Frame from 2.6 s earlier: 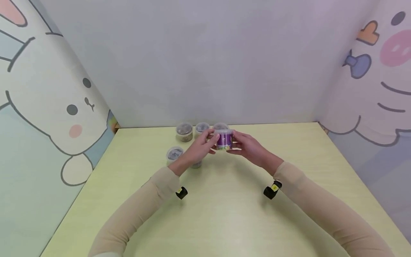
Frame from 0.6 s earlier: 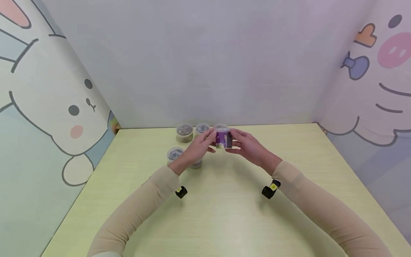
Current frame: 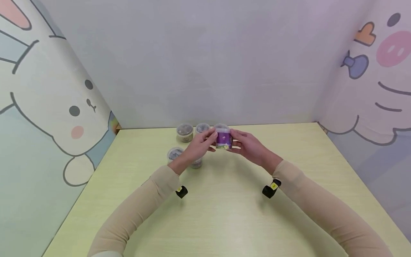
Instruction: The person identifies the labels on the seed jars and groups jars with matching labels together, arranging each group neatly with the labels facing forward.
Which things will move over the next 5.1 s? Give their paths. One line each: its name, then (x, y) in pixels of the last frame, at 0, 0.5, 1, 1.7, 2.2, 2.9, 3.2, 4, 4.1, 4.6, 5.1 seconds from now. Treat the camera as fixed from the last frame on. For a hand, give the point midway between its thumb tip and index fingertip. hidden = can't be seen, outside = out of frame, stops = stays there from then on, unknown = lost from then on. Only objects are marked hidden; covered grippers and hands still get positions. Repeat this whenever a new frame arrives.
seed jar with purple label: (223, 138) (224, 140) (222, 141) (221, 142) (219, 141) (215, 148) (215, 153) (214, 157) stops
left hand: (217, 131) (220, 133) (216, 134) (216, 135) (212, 134) (212, 148) (211, 152) (210, 155) stops
right hand: (228, 132) (227, 134) (227, 134) (225, 135) (223, 133) (218, 146) (218, 151) (215, 153) stops

